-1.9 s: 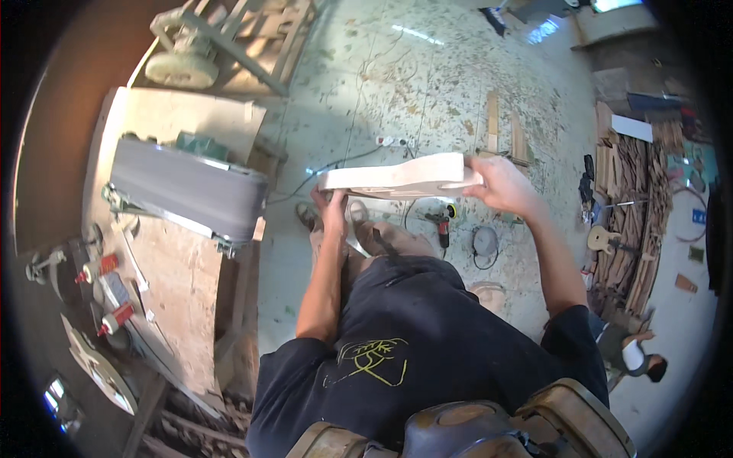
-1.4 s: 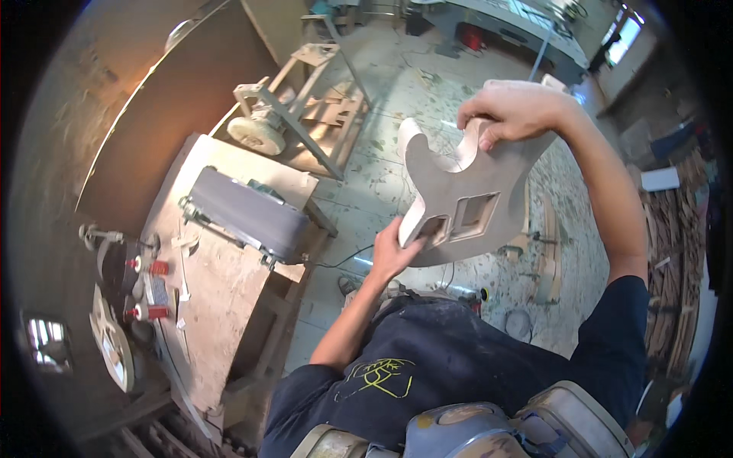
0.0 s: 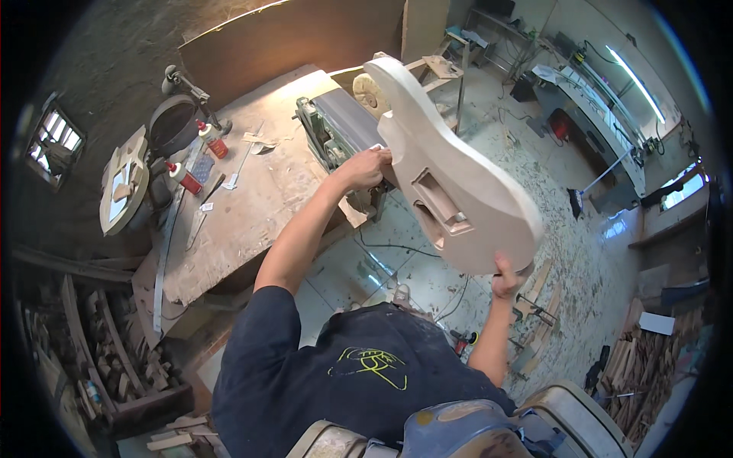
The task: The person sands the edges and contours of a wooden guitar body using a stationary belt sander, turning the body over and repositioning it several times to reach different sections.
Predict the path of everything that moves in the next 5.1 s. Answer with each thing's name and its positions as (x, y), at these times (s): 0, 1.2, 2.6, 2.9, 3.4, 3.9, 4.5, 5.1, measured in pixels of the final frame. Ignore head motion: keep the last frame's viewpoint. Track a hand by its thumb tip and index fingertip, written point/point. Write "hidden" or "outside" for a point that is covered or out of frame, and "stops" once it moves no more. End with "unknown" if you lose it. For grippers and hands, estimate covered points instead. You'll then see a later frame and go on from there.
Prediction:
pale wooden guitar body: (460, 189) (470, 181) (566, 191) (557, 226) (539, 233) (515, 242) (482, 257) (453, 268)
left hand: (373, 173)/(399, 159) (382, 176)/(405, 166) (468, 209)/(493, 197) (471, 244)/(488, 226) (468, 245)/(469, 242) (468, 242)/(434, 252) (425, 226)/(419, 253) (433, 258)/(438, 219)
right hand: (502, 257)/(512, 238) (520, 224)/(539, 207) (623, 172)/(616, 161) (611, 209)/(606, 201) (595, 214)/(589, 208) (570, 209)/(569, 215) (551, 242)/(540, 235) (485, 308)/(463, 304)

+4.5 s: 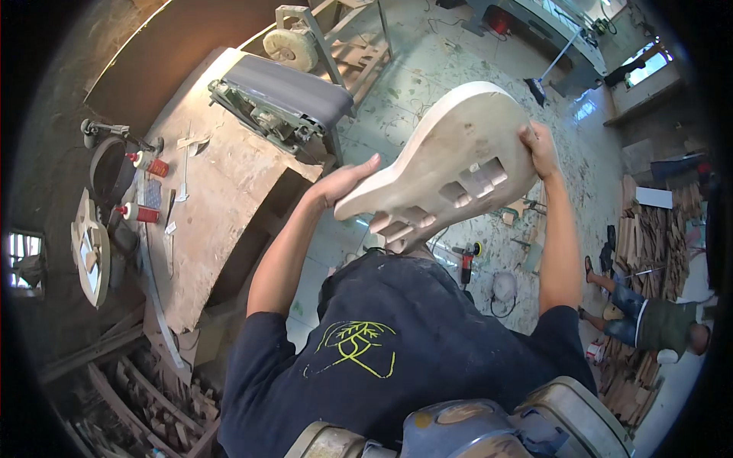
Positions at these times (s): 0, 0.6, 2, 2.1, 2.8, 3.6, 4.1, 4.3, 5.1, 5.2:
pale wooden guitar body: (450, 168) (424, 189) (431, 219) (439, 212) (425, 161) (399, 154) (435, 173) (437, 165) (393, 150) (385, 157)
left hand: (377, 156)/(384, 185) (390, 187)/(386, 143) (368, 147)/(387, 154) (360, 160)/(377, 154) (340, 147)/(345, 137) (323, 157)/(328, 152) (354, 158)/(364, 152) (350, 150)/(361, 144) (322, 152)/(331, 145) (322, 157)/(332, 152)
right hand: (521, 131)/(506, 128) (475, 219)/(451, 221) (468, 288)/(487, 263) (483, 272)/(502, 245) (466, 182)/(475, 150) (416, 157)/(420, 127) (486, 206)/(492, 167) (487, 197)/(494, 157) (407, 151)/(411, 121) (401, 158)/(405, 130)

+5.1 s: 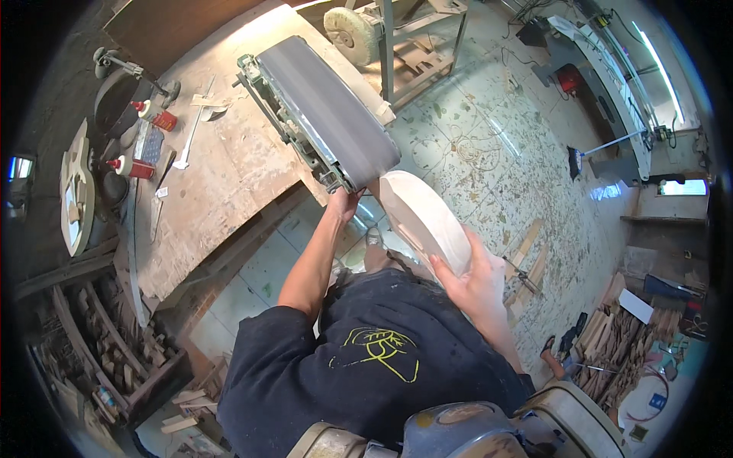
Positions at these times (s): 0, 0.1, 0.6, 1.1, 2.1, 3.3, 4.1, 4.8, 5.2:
pale wooden guitar body: (419, 218) (407, 215) (456, 279) (473, 288) (401, 244) (447, 251) (464, 211) (454, 204) (480, 220)
left hand: (344, 170)/(356, 164) (342, 173)/(354, 169) (430, 218)/(439, 206) (436, 288)/(497, 238) (370, 225)/(390, 159) (421, 175)/(430, 117) (360, 118)/(362, 104) (362, 110)/(363, 114) (369, 119)/(375, 131)
right hand: (435, 256)/(455, 224) (425, 251)/(443, 221) (454, 344)/(458, 323) (490, 327)/(504, 311) (469, 267)/(441, 248) (470, 271)/(436, 267) (503, 280)/(531, 272) (492, 277)/(524, 273) (538, 299)/(585, 284)

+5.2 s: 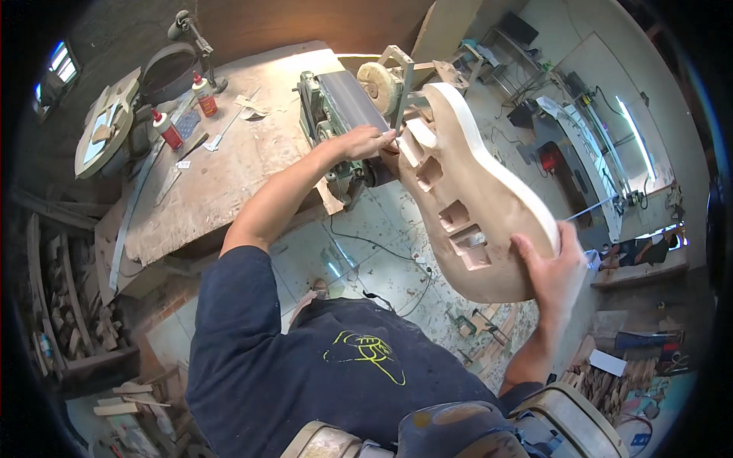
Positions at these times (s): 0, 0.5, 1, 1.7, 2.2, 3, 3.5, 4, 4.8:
pale wooden guitar body: (470, 200) (493, 134) (481, 177) (437, 193) (466, 200) (522, 318) (431, 323) (400, 323) (354, 331)
left hand: (396, 133)/(393, 150) (387, 119)/(394, 149) (389, 128)/(387, 148) (391, 122)/(382, 121) (397, 141)/(388, 153) (424, 275)/(427, 264) (366, 257)/(370, 264) (306, 248)/(324, 251) (251, 261)/(292, 256)
right hand: (518, 236)/(550, 226) (517, 64)/(536, 47) (532, 185)/(558, 161) (458, 252)/(492, 249) (513, 240)/(546, 223) (571, 290)/(561, 301) (482, 333)/(471, 329) (462, 316)/(443, 310) (429, 334)/(411, 325)

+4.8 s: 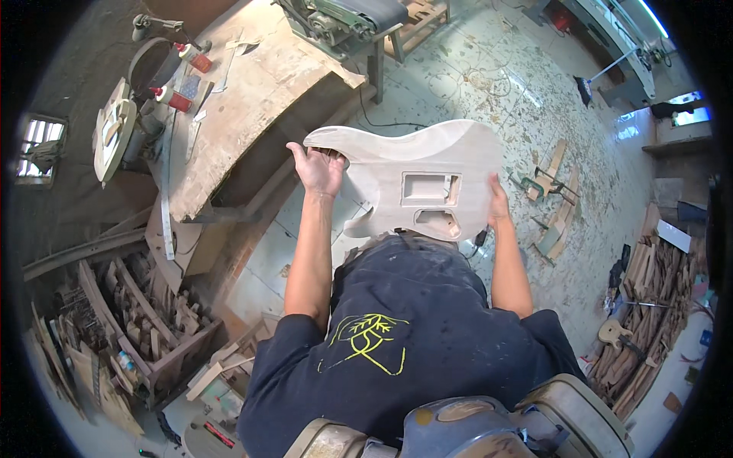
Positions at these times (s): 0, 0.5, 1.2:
pale wooden guitar body: (415, 183) (417, 176) (442, 163)
left hand: (287, 144)/(326, 126) (343, 123)/(333, 123) (372, 106)/(364, 113)
right hand: (494, 172)/(474, 174) (493, 198)/(484, 185) (496, 143)/(480, 156)

